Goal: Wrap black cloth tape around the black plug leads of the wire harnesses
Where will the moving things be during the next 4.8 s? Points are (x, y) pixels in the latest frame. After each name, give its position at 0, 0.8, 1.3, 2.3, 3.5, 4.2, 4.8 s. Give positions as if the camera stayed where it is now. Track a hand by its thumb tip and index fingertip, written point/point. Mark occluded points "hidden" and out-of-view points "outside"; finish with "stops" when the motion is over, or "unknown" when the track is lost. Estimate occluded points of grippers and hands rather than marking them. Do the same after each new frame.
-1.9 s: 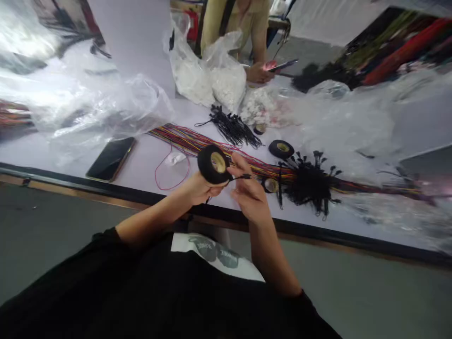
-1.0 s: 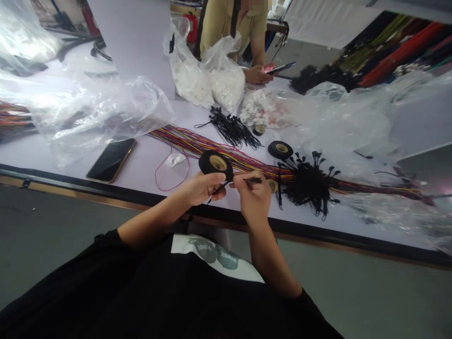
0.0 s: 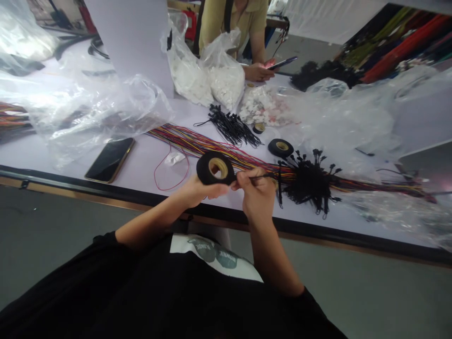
black cloth tape roll: (215, 169) (217, 164) (228, 169) (228, 187) (225, 201) (218, 164) (225, 197)
black plug lead: (239, 179) (239, 182) (241, 180) (243, 182) (250, 179) (251, 183) (254, 180)
left hand: (233, 185)/(227, 180) (221, 162)/(230, 174) (231, 185)/(224, 178) (230, 188)/(225, 182) (226, 218)/(225, 182) (223, 180)/(216, 169) (227, 215)/(231, 186)
right hand: (237, 171)/(238, 179) (231, 175)/(233, 180) (235, 174)/(239, 182) (235, 177)/(239, 184) stops

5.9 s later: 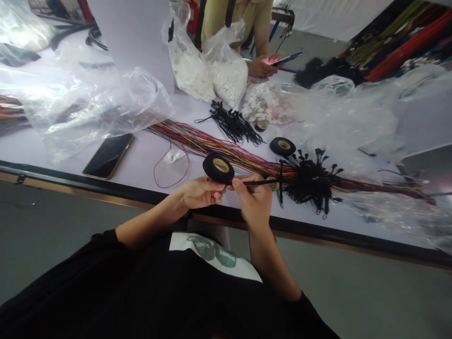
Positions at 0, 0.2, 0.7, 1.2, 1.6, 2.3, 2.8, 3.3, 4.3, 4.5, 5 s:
black cloth tape roll: (219, 169) (234, 186) (232, 198) (230, 180) (233, 181) (230, 175) (228, 182) (250, 169) (336, 194) (331, 200) (279, 180)
black plug lead: (256, 183) (258, 179) (257, 187) (239, 161) (236, 144) (211, 159) (224, 159) (230, 174) hidden hidden hidden
black plug lead: (206, 118) (206, 118) (206, 118) (206, 118) (206, 118) (206, 118) (206, 118) (206, 118) (213, 113) (215, 102) (207, 94)
left hand: (228, 187)/(223, 186) (229, 187)/(223, 184) (229, 190)/(227, 184) (221, 173)/(222, 176) (219, 173)/(217, 178) (216, 188)/(213, 187) (213, 183)/(212, 187) (222, 197)/(215, 203) (208, 118)/(206, 116) (202, 103)/(203, 101) (187, 96)/(193, 95)
right hand: (233, 177)/(236, 185) (237, 174)/(240, 185) (232, 178)/(237, 187) (221, 180)/(221, 173) (225, 180)/(221, 168) (220, 184)/(215, 172) (219, 183)/(217, 182) (239, 168)/(233, 165) (323, 185)/(328, 187) (317, 189)/(324, 192) (270, 171)/(272, 170)

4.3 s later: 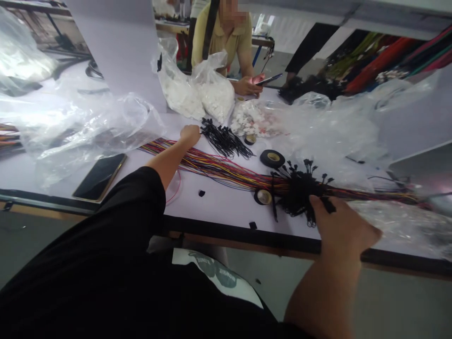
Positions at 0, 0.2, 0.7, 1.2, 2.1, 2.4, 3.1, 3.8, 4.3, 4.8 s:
black cloth tape roll: (326, 204) (322, 211) (268, 193) (246, 187) (225, 197) (227, 197) (217, 179) (213, 190) (215, 183) (204, 199)
black plug lead: (203, 130) (204, 120) (195, 114) (221, 196) (221, 188) (223, 193) (227, 199) (203, 204) (216, 197) (227, 204)
left hand: (198, 135)/(197, 133) (192, 121)/(192, 119) (176, 117)/(182, 115) (204, 201)/(211, 202) (215, 193)/(214, 193) (215, 198)/(217, 195) (224, 201)/(217, 202) (203, 208)/(200, 199) (211, 197)/(209, 199) (217, 228)/(215, 191)
right hand: (312, 196)/(318, 198) (307, 201)/(315, 203) (258, 185)/(261, 183) (238, 177)/(233, 179) (224, 198)/(222, 179) (223, 198)/(221, 182) (224, 196)/(220, 191) (210, 205)/(204, 206) (214, 193)/(215, 196) (222, 193)/(224, 200)

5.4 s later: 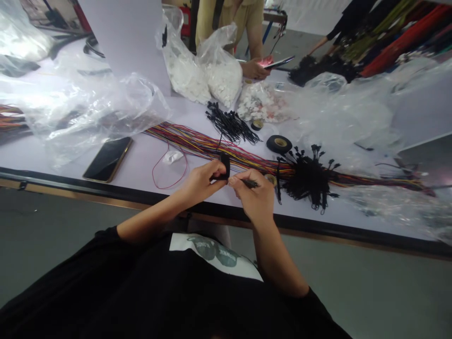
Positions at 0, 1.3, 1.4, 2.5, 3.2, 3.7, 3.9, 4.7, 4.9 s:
black cloth tape roll: (225, 167) (228, 160) (228, 163) (236, 180) (225, 162) (216, 177) (228, 201) (222, 162) (217, 167)
black plug lead: (237, 180) (241, 174) (243, 172) (249, 176) stops
left hand: (226, 178)/(221, 179) (230, 175)/(221, 175) (230, 175)/(223, 177) (237, 181)/(232, 174) (220, 161)/(232, 172) (222, 205)/(229, 174) (219, 222)/(229, 185) (230, 177)/(220, 163) (228, 173)/(230, 176)
right hand: (230, 176)/(234, 182) (237, 170)/(242, 180) (235, 171)/(239, 177) (240, 170)/(245, 178) (241, 172)/(243, 177) (243, 172)/(246, 179) (241, 174)/(245, 179) (236, 172)/(239, 176) (231, 176)/(237, 182)

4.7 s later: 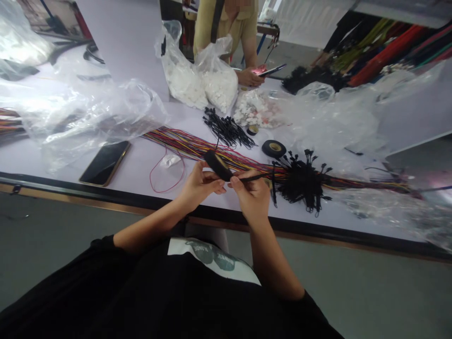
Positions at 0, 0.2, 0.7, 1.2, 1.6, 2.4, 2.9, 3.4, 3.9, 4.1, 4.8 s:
black cloth tape roll: (218, 166) (214, 170) (231, 184) (225, 167) (226, 167) (218, 171) (230, 206) (222, 173) (229, 186) (229, 187) (224, 183)
black plug lead: (249, 179) (248, 180) (258, 184) (258, 185) (262, 191) (257, 185) (261, 183) (256, 183) (244, 161) (245, 158) (228, 159)
left hand: (226, 180)/(217, 166) (224, 176)/(226, 180) (232, 189)/(226, 184) (233, 185)/(224, 184) (225, 179)/(217, 180) (217, 183)/(225, 169) (229, 223)/(230, 191) (222, 186)/(223, 185) (224, 183)/(217, 182) (222, 184)/(221, 178) (215, 180)/(214, 186)
right hand: (232, 175)/(235, 179) (227, 179)/(233, 185) (240, 177)/(246, 186) (235, 179)/(235, 183) (233, 177)/(234, 184) (231, 182)/(237, 190) (236, 177)/(239, 185) (235, 175)/(237, 185) (222, 188)/(216, 179) (223, 186)/(219, 176) (218, 182)/(218, 181)

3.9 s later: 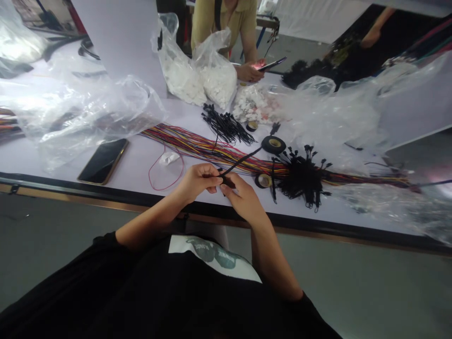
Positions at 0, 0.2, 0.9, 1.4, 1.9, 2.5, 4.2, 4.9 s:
black plug lead: (244, 157) (245, 155) (227, 156) (213, 159) (213, 161) (215, 163) hidden hidden
black plug lead: (216, 140) (216, 140) (216, 140) (216, 140) (216, 140) (216, 140) (213, 133) (213, 165)
left hand: (224, 180)/(217, 179) (222, 182)/(220, 175) (215, 177)/(214, 183) (217, 190)/(216, 186) (214, 189)/(212, 195) (216, 189)/(211, 193) (218, 129)/(218, 131) (216, 154)/(224, 165)
right hand: (222, 185)/(216, 176) (223, 183)/(218, 173) (217, 180)/(217, 178) (218, 186)/(215, 176) (218, 188)/(212, 175) (215, 181)/(214, 167) (230, 188)/(229, 178) (239, 173)/(231, 170)

